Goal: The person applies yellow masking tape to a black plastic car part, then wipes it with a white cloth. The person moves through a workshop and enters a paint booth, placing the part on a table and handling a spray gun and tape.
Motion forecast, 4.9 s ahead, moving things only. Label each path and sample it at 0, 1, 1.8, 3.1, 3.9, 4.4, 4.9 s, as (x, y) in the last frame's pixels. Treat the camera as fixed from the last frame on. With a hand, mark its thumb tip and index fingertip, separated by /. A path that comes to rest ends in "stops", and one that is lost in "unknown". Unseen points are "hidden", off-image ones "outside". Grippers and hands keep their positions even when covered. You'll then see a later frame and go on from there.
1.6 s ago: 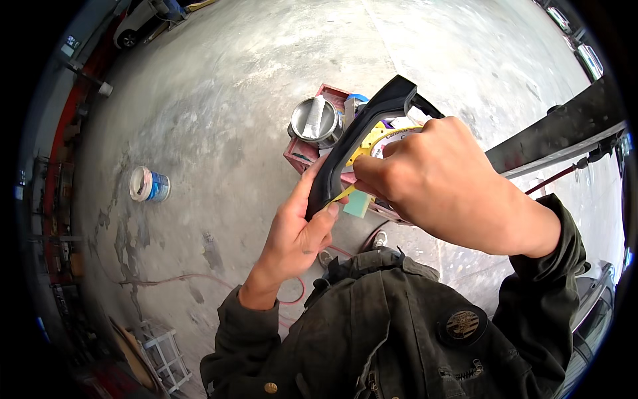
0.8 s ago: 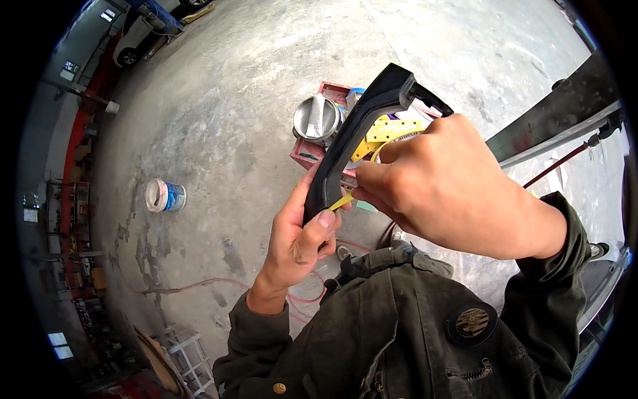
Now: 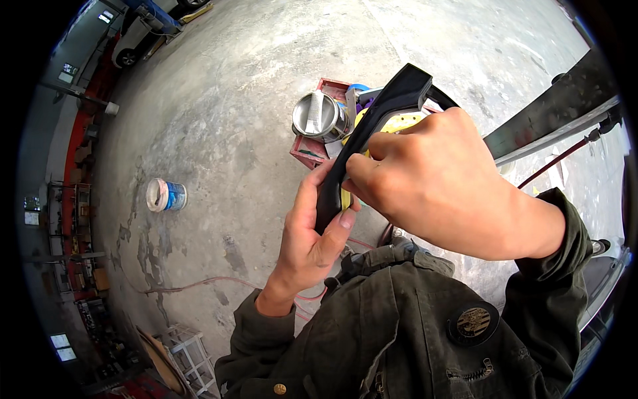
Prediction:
black plastic car door handle: (361, 135) (369, 136) (375, 130) (404, 152) (403, 149) (402, 152) (397, 153)
roll of yellow masking tape: hidden hidden (469, 128) (463, 132) (466, 131) (463, 128) (455, 126)
left hand: (349, 210)/(337, 167) (353, 184)/(345, 166) (356, 172)/(359, 164) (391, 191)/(392, 179) (390, 181)/(392, 178) (396, 187)/(400, 167) (389, 179)/(398, 163)
right hand: (379, 182)/(396, 176) (381, 188)/(382, 175) (435, 154)/(445, 143) (408, 155)/(423, 151) (407, 152)/(423, 146) (405, 156)/(420, 148) (400, 158)/(416, 143)

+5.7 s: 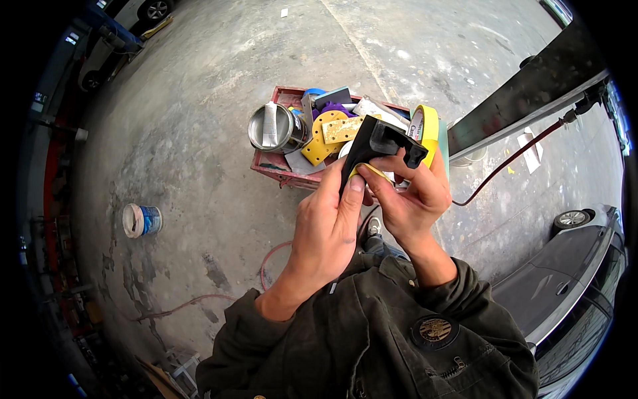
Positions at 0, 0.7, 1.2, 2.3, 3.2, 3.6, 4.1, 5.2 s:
black plastic car door handle: (355, 160) (358, 157) (362, 157) (374, 157) (359, 199) (315, 206) (312, 195) (287, 202)
roll of yellow masking tape: (423, 135) (421, 142) (427, 146) (422, 159) (381, 171) (360, 192) hidden (357, 236)
left hand: (357, 176)/(361, 162) (360, 174)/(353, 146) (369, 168)/(359, 154) (375, 174)/(365, 155) (354, 221)/(345, 184) (299, 172)/(312, 169) (292, 180)/(276, 155) (318, 205)/(315, 202)
right hand: (367, 172)/(381, 157) (375, 167)/(397, 147) (380, 165)/(401, 150) (386, 167)/(405, 156) (350, 218)/(360, 176) (333, 206)/(331, 182) (352, 240)/(352, 242) (360, 215)/(339, 205)

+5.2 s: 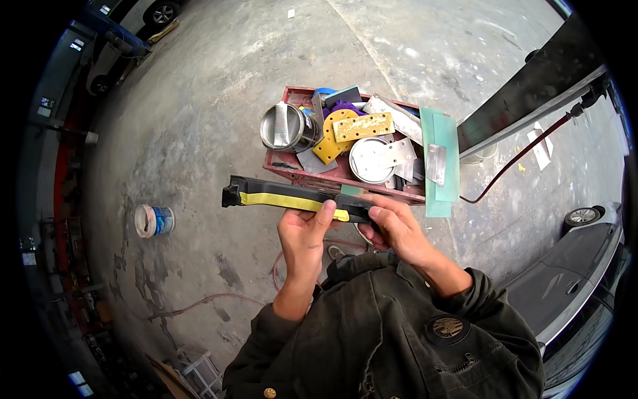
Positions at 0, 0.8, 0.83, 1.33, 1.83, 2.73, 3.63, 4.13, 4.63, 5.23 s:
black plastic car door handle: (299, 198) (319, 226) (323, 224) (304, 195) (328, 188) (343, 198) (332, 175) (317, 173) (289, 172) (276, 170)
roll of yellow masking tape: (369, 231) (375, 190) (377, 188) (372, 190) (343, 225) hidden (364, 211) (371, 218) (394, 205) (395, 179)
strip of yellow masking tape: hidden hidden hidden hidden hidden hidden hidden hidden (347, 216) (344, 202)
left hand: (330, 201)/(327, 198) (221, 243)/(260, 222) (236, 248)/(268, 225) (309, 242)/(305, 232) (336, 233)/(319, 223) (336, 236)/(323, 230) (344, 219)/(329, 208) (331, 222)/(324, 208) (305, 223)/(303, 206) (300, 216)/(294, 200)
right hand: (371, 210)/(351, 201) (378, 228)/(360, 202) (378, 228)/(360, 201) (373, 205)/(365, 160) (352, 248)/(342, 191) (374, 162)/(360, 172) (363, 238)/(353, 175) (379, 232)/(354, 200) (390, 210)/(384, 202) (395, 191)/(390, 185)

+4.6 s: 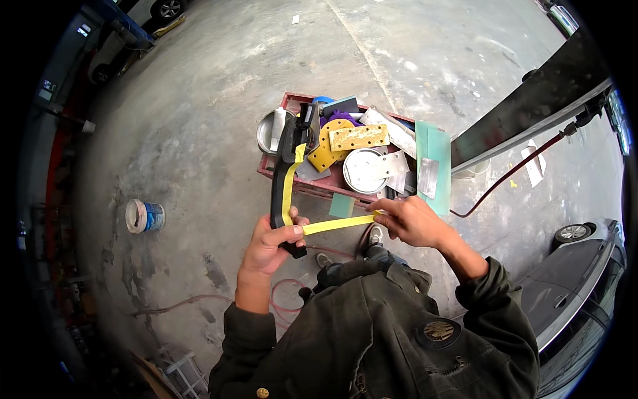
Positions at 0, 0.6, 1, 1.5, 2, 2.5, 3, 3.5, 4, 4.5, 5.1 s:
black plastic car door handle: (283, 178) (271, 175) (270, 180) (275, 175) (261, 171) (271, 183) (269, 177) (296, 180) (300, 179) (314, 178) (316, 176)
roll of yellow masking tape: (384, 215) (386, 190) (389, 195) (380, 181) (375, 172) (375, 172) (375, 172) hidden hidden hidden hidden
strip of yellow masking tape: (337, 223) (335, 210) (337, 218) (316, 219) (315, 205) (342, 193) (396, 155) (329, 205) (334, 210) stops
left hand: (296, 229)/(295, 212) (292, 222)/(287, 205) (287, 233)/(285, 215) (296, 229)/(292, 214) (292, 221)/(284, 207) (259, 215)/(293, 211) (249, 218)/(299, 208) (254, 226)/(316, 211) (314, 269)/(318, 208) (316, 278)/(323, 211) (317, 274)/(322, 212)
right hand: (379, 220)/(374, 212) (385, 201)/(380, 196) (385, 210)/(375, 198) (380, 191)/(374, 185) (337, 222)/(330, 228) (334, 201)/(327, 199) (375, 171)/(372, 159) (313, 252)/(308, 230) (313, 256)/(310, 238) (313, 256)/(312, 242) (315, 250)/(311, 234)

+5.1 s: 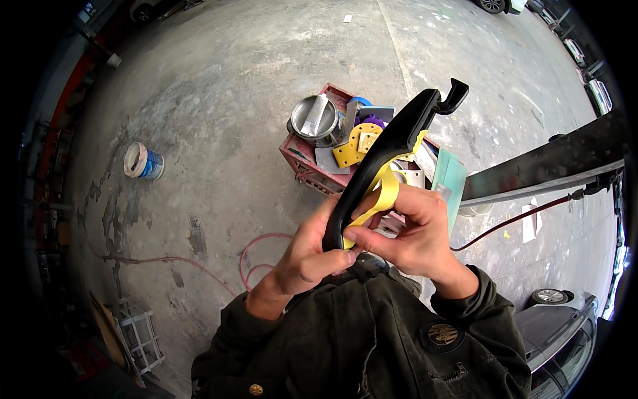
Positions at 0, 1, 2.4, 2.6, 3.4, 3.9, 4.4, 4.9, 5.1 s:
black plastic car door handle: (373, 163) (381, 167) (388, 169) (382, 167) (397, 176) (397, 179) (405, 179) stops
strip of yellow masking tape: (383, 202) (388, 204) (392, 196) (401, 202) (409, 182) (408, 186) (406, 192) stops
left hand: (347, 257)/(366, 198) (352, 238)/(373, 213) (364, 216)/(380, 218) (363, 215)/(379, 217) (374, 219)/(387, 212) (375, 225)/(390, 210) (387, 219)/(394, 217) (390, 215)/(395, 208) (391, 211)/(397, 207)
right hand: (353, 232)/(358, 214) (363, 214)/(373, 201) (374, 211)/(388, 184) (375, 215)/(393, 181) (401, 202)/(427, 166) (418, 193)/(435, 181) (422, 181)/(443, 179) (415, 180)/(441, 182) (416, 179)/(442, 181)

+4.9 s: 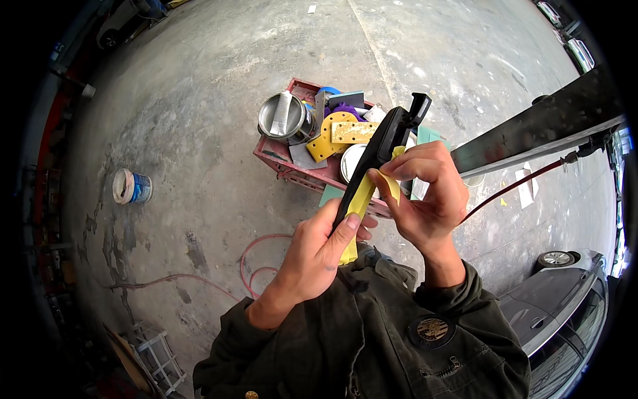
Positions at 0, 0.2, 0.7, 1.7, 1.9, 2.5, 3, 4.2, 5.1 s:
strip of yellow masking tape: (367, 186) (367, 184) (363, 182) (367, 174) (369, 173) (374, 175) (379, 175) (381, 183) (382, 181)
left hand: (357, 213)/(365, 203) (356, 209)/(366, 202) (361, 198)/(362, 193) (361, 182)/(366, 186) (362, 179)/(364, 189) (366, 175)/(369, 173) (371, 177)/(374, 174) (372, 188)/(383, 181) (373, 184)/(382, 189)
right hand: (377, 172)/(404, 171) (378, 171)/(405, 170) (372, 172)/(403, 173) (378, 171)/(397, 170) (376, 171)/(398, 172) (391, 186)/(394, 171) (393, 178)/(404, 168) stops

